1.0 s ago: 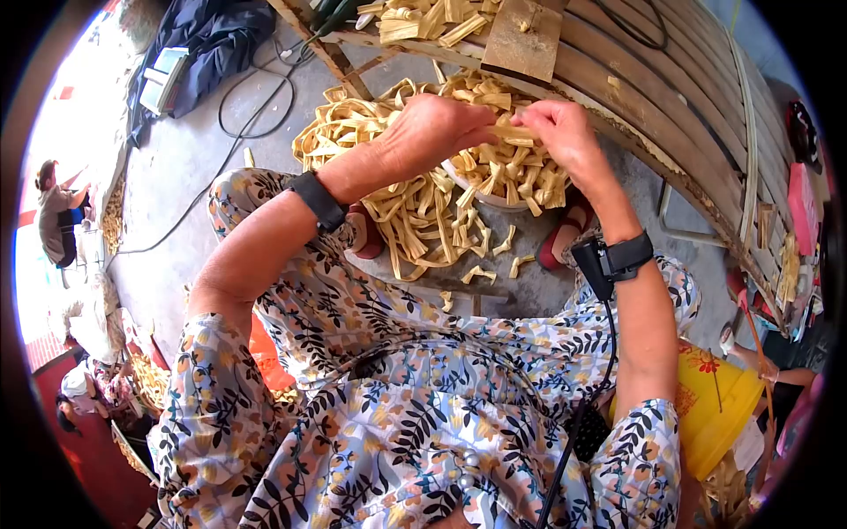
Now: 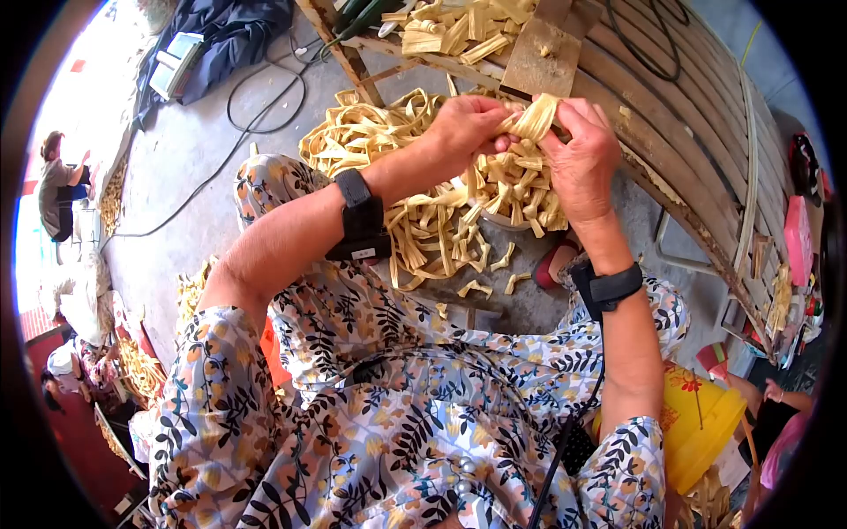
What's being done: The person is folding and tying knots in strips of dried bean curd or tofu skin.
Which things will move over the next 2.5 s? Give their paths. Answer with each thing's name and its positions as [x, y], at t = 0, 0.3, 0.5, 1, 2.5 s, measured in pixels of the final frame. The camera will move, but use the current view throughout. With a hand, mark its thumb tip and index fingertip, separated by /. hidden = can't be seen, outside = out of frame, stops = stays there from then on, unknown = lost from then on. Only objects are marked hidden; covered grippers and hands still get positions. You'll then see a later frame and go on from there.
long pale yellow tofu skin strip: [532, 119] [520, 128] [524, 122] [546, 110] [567, 19]
left hand: [515, 111]/[523, 122] [512, 109]/[516, 119] [536, 134]/[520, 122] [513, 119]/[522, 141] [539, 8]/[533, 16]
right hand: [529, 129]/[542, 108] [516, 134]/[515, 128] [524, 137]/[529, 137] [577, 100]/[574, 92] [593, 25]/[590, 27]

